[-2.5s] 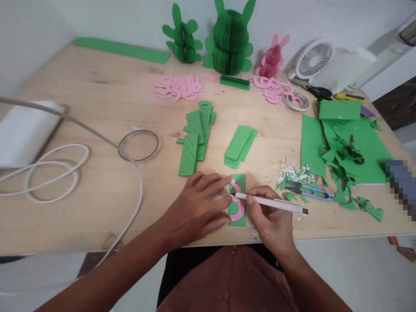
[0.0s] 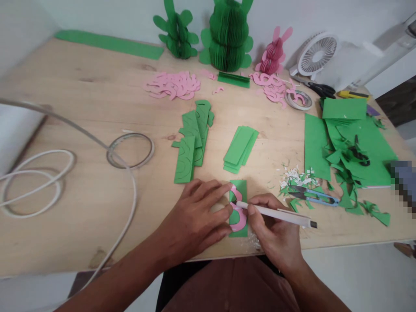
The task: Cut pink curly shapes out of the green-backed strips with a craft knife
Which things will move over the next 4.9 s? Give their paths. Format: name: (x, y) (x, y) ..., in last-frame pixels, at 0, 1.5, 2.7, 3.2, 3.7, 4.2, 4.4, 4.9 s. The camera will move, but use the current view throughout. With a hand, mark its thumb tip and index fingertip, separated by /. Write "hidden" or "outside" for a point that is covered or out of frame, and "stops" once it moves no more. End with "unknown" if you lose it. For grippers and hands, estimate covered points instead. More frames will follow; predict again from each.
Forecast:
white pen with dark end: (276, 214) (279, 212) (280, 213) (282, 213) (279, 210) (280, 213) (281, 215) (288, 240)
right hand: (250, 208)/(247, 210) (252, 205)/(250, 208) (254, 205)/(251, 207) (255, 204)/(252, 207) (251, 201)/(249, 202) (253, 203)/(252, 205) (254, 206)/(251, 208) (258, 224)/(253, 214)

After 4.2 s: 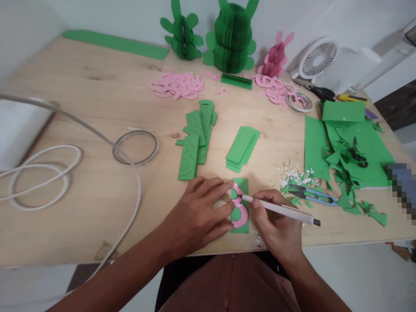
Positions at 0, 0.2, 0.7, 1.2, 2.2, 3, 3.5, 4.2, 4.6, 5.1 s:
white pen with dark end: (281, 210) (282, 212) (288, 235) (272, 255) (277, 225) (277, 226) (279, 226) (277, 225) (285, 224) (287, 238)
right hand: (255, 200)/(253, 202) (255, 202)/(252, 205) (259, 220)/(254, 210) (253, 230)/(243, 217) (254, 213)/(246, 206) (255, 214)/(247, 208) (255, 213)/(249, 206) (255, 213)/(248, 205) (260, 212)/(253, 206) (260, 224)/(254, 216)

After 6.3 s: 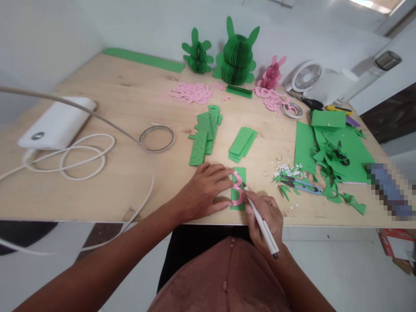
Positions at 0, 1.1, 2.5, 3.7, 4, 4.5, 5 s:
white pen with dark end: (261, 223) (261, 222) (262, 223) (265, 210) (263, 210) stops

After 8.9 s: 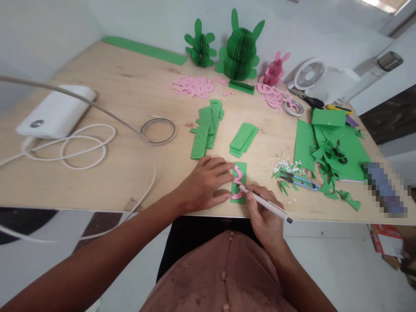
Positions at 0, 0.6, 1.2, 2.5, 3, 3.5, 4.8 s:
white pen with dark end: (265, 204) (266, 207) (268, 211) (267, 214) (268, 214) (267, 214) (269, 203)
right hand: (249, 194)/(243, 190) (251, 196)/(244, 193) (251, 198)/(245, 196) (251, 201)/(245, 200) (251, 202)/(246, 202) (249, 203)/(243, 202) (251, 196)/(246, 197)

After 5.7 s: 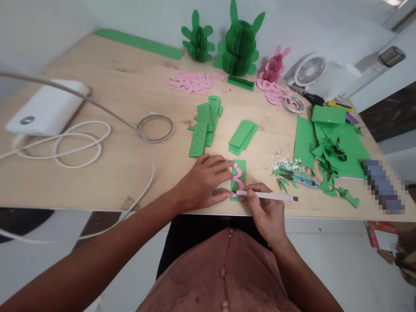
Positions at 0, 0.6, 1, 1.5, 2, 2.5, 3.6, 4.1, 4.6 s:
white pen with dark end: (266, 195) (267, 196) (264, 196) (269, 197) (273, 194) (272, 196) (271, 197) (277, 195) (272, 196)

